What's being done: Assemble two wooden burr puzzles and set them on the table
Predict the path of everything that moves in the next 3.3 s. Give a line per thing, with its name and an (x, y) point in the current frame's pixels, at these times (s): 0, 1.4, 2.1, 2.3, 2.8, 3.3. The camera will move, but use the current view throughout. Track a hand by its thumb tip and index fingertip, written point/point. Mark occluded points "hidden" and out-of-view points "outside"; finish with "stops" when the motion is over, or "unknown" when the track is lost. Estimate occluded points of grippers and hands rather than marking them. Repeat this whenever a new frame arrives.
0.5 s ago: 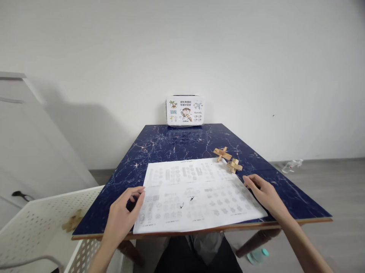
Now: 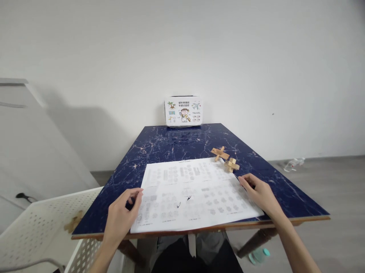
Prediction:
left hand: (141, 195)/(141, 192) (135, 193)/(133, 189) (137, 190)/(135, 188) (137, 191)/(134, 189) stops
right hand: (239, 178)/(242, 185) (240, 179)/(240, 184) (240, 180)/(238, 184) (240, 179)/(239, 184) (241, 166)/(241, 166) (218, 151)/(219, 153)

